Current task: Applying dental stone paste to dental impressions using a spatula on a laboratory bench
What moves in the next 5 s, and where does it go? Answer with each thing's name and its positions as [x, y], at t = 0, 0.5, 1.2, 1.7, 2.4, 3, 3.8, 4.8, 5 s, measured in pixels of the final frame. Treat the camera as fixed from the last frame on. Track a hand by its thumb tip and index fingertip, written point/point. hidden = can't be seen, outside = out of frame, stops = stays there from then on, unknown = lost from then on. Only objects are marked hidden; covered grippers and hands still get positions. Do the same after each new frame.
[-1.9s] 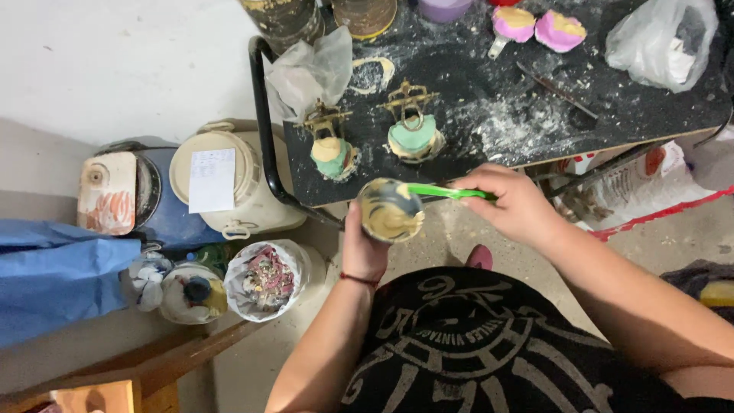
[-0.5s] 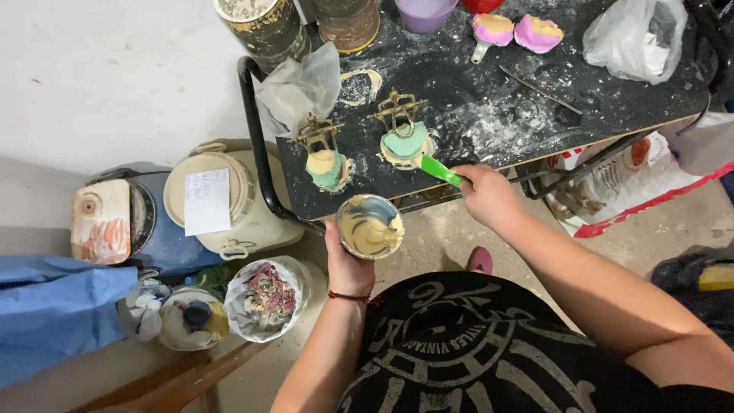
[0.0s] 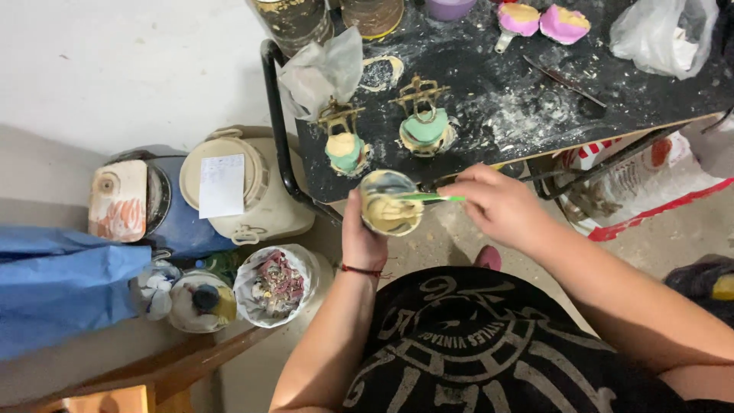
small metal mixing bowl: [390, 203] [428, 190] [460, 141] [444, 143] [398, 151] [392, 204] [396, 207] stops
green spatula: [434, 197] [427, 186] [494, 106] [460, 115] [429, 179] [469, 100] [451, 106] stops
left hand: [352, 190]/[375, 178] [397, 159]/[413, 143] [431, 135]/[421, 131] [409, 137]/[407, 117] [352, 157]/[369, 132] [351, 200]/[368, 186] [357, 198]/[374, 184] stops
right hand: [467, 198]/[441, 189] [441, 173]/[435, 179] [533, 102]/[544, 100] [483, 106]/[475, 108] [437, 184]/[427, 177] [479, 92]/[485, 98] [461, 106]/[458, 101] stops

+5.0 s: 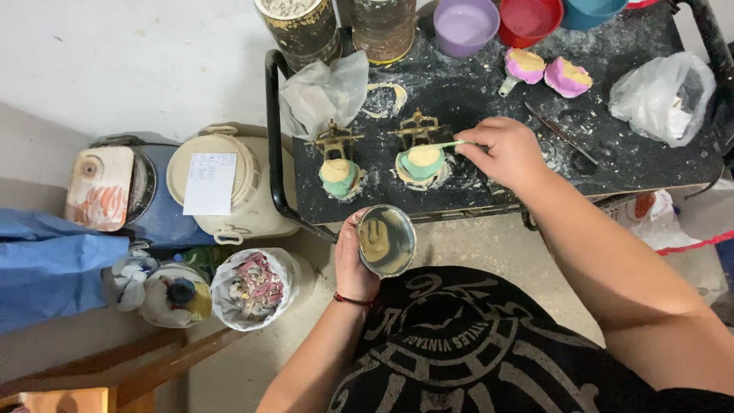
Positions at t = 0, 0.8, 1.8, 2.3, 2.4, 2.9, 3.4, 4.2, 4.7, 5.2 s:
small metal mixing bowl: [384, 241] [386, 237] [374, 235] [377, 235] [378, 235] [379, 236] [381, 239] [381, 238] [381, 212] [370, 205]
green spatula: [450, 143] [462, 138] [445, 136] [431, 144] [432, 140] [453, 141] [449, 135] [453, 142] [400, 222] [417, 206]
left hand: [347, 229]/[367, 215] [345, 226]/[368, 212] [331, 227]/[355, 209] [336, 226]/[360, 209] [336, 227]/[360, 209] [336, 229]/[360, 212] [335, 231]/[361, 212] [343, 229]/[360, 214] [349, 208]/[356, 185] [330, 202]/[342, 185]
right hand: [460, 141]/[456, 136] [474, 136]/[469, 131] [457, 134]/[457, 130] [442, 138]/[440, 135] [445, 138]/[443, 133] [469, 136]/[468, 133] [462, 132]/[458, 128] [468, 141]/[464, 132] [417, 223]/[413, 215] [433, 221]/[423, 211]

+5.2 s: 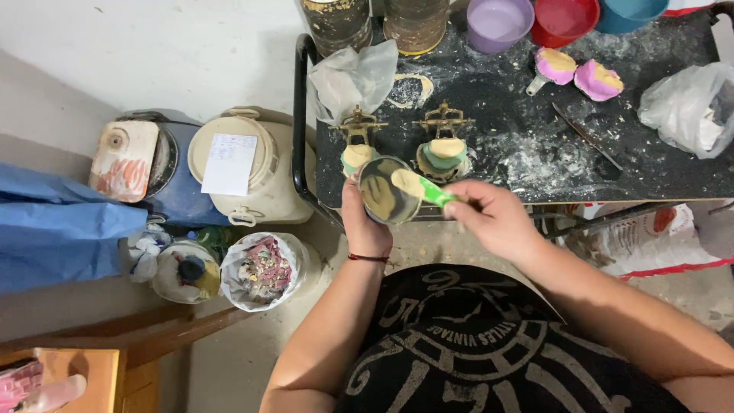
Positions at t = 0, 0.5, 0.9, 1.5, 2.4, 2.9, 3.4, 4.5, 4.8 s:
small metal mixing bowl: [389, 192] [395, 195] [387, 190] [398, 213] [398, 214] [397, 214] [393, 216] [385, 213] [395, 208]
green spatula: [437, 194] [459, 182] [428, 215] [480, 145] [490, 134] [476, 132] [480, 142] [400, 208] [478, 213]
left hand: [349, 185]/[362, 170] [368, 178]/[378, 168] [363, 178]/[361, 168] [368, 200]/[377, 190] [366, 203]/[378, 192] [365, 202]/[377, 192] [361, 204]/[373, 193] [344, 196]/[367, 183] [362, 185]/[383, 177]
right hand: [452, 210]/[443, 199] [485, 177]/[468, 176] [438, 218]/[439, 210] [490, 147]/[490, 142] [505, 136]/[504, 130] [489, 133]/[489, 127] [493, 143]/[492, 137] [425, 206]/[404, 202] [504, 214]/[491, 208]

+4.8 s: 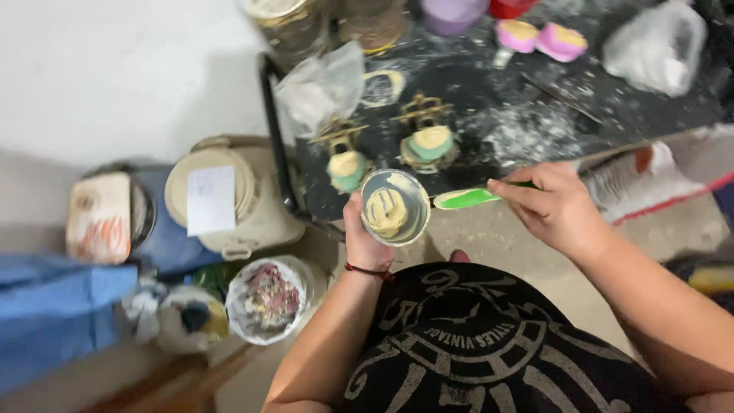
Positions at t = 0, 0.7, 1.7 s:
small metal mixing bowl: [393, 208] [666, 200] outside
green spatula: [481, 196] outside outside
left hand: [355, 193]/[375, 179] [659, 150]/[673, 152] outside
right hand: [506, 191]/[492, 188] outside outside

